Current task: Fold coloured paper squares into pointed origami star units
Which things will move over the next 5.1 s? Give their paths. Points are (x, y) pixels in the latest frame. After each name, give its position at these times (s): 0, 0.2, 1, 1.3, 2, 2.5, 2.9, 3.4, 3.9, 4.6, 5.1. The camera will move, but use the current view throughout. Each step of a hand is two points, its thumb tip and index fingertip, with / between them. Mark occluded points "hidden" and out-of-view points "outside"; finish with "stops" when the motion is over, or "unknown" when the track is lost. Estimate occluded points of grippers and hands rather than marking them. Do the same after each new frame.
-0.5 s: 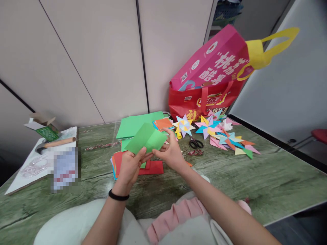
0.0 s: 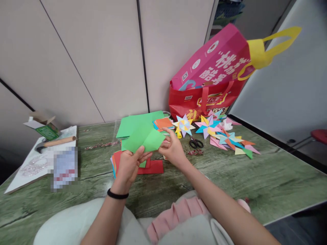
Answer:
green origami paper square: (145, 139) (147, 143) (150, 159) (154, 164) (151, 163) (150, 165) (149, 165) (150, 167) stops
left hand: (147, 147)/(145, 146) (149, 151)/(148, 149) (149, 150)/(149, 152) (154, 156)/(155, 159) (150, 152)/(149, 155) (148, 150)/(148, 153) (147, 150)/(146, 152) (150, 152)/(150, 154) (152, 153)/(150, 157) (152, 155)/(150, 157) (154, 156)/(151, 159)
right hand: (158, 148)/(163, 128) (167, 137)/(171, 125) (157, 147)/(154, 138) (153, 150)/(151, 149) (163, 138)/(164, 143) (152, 153)/(145, 147) (151, 155)/(144, 149) (150, 158)/(152, 152) (150, 161)/(152, 157) (150, 156)/(148, 153) (152, 157)/(154, 152)

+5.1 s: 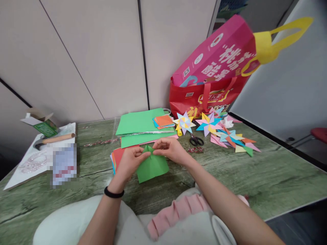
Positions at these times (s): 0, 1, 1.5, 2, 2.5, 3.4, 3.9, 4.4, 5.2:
left hand: (153, 153)/(151, 156) (156, 156)/(152, 161) (157, 158)/(150, 163) (157, 158)/(146, 164) (159, 160)/(146, 164) (159, 159)/(153, 164) (159, 160)/(152, 163) (159, 159)/(154, 161) (159, 158)/(154, 160)

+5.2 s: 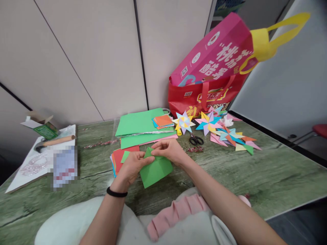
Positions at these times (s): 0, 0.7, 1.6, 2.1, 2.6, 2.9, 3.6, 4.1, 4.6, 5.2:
green origami paper square: (155, 168) (155, 168) (156, 169) (157, 171) (155, 168) (153, 166) (151, 162) (155, 166) (156, 164) (159, 166)
left hand: (158, 159)/(154, 161) (158, 159)/(153, 161) (159, 160)/(151, 167) (160, 161)/(146, 166) (157, 158)/(154, 160) (155, 156)/(153, 155) (153, 154)/(151, 153) (157, 159)/(146, 164) (151, 149)/(152, 152) (152, 158)/(152, 150)
right hand: (150, 155)/(152, 149) (150, 155)/(152, 149) (148, 155)/(156, 156) (149, 148)/(158, 155) (150, 149)/(154, 154) (150, 148)/(154, 153) (155, 150)/(155, 149) (149, 154)/(159, 155) stops

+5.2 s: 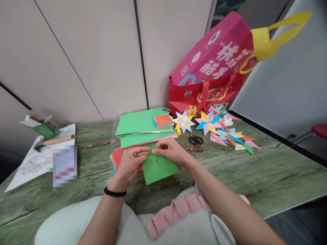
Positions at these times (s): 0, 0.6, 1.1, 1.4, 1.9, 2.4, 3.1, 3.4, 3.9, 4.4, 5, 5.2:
green origami paper square: (158, 165) (162, 164) (156, 162) (154, 155) (151, 144) (149, 145) (147, 137) (148, 138) (149, 139) (151, 140) (151, 135) (152, 136)
left hand: (152, 157)/(152, 150) (151, 153)/(155, 147) (150, 150)/(145, 146) (147, 148)/(143, 147) (149, 148)/(149, 144) (148, 148)/(149, 144) (139, 144)/(140, 139) (144, 148)/(144, 142) (143, 148)/(145, 144) (144, 147)/(145, 145) (147, 148)/(147, 147) (149, 149)/(148, 146)
right hand: (150, 152)/(158, 154) (154, 152)/(159, 153) (154, 159)/(155, 151) (153, 149)/(155, 148) (154, 146)/(151, 144) (154, 147)/(150, 147) (158, 144)/(155, 139) (158, 146)/(153, 146) (156, 146)/(154, 146) (156, 153)/(154, 141) (154, 150)/(155, 143) (153, 146)/(157, 144)

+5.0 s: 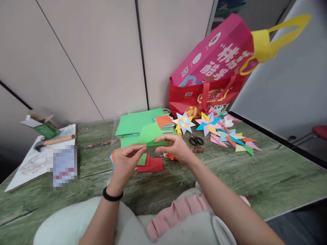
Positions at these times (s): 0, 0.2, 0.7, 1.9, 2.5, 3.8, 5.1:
left hand: (147, 149)/(148, 147) (149, 150)/(149, 147) (146, 147)/(146, 141) (147, 147)/(147, 144) (149, 150)/(149, 144) (153, 152)/(153, 151) (150, 148)/(141, 154)
right hand: (154, 151)/(155, 144) (154, 146)/(157, 144) (155, 144)/(158, 144) (153, 147)/(156, 143) (154, 147)/(158, 142) (153, 149)/(156, 144) (161, 144)/(163, 128)

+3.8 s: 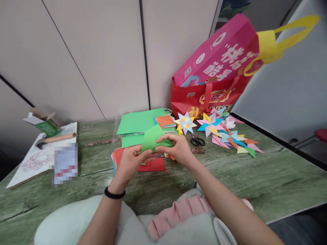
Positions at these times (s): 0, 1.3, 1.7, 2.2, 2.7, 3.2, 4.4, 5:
green origami paper square: (154, 139) (150, 136) (150, 136) (159, 148) (157, 156) (155, 157) (153, 159) (153, 162)
left hand: (154, 151)/(155, 150) (152, 148)/(143, 153) (150, 148)/(145, 150) (157, 156)/(156, 154) (152, 149)/(150, 151) (149, 146)/(150, 151) (154, 149)/(153, 149) (156, 153)/(154, 153)
right hand: (155, 149)/(158, 143) (162, 144)/(165, 128) (169, 136)/(173, 125) (159, 151)/(158, 135) (157, 148)/(153, 143) (156, 147)/(153, 146) (154, 151)/(155, 145) (155, 151)/(156, 146)

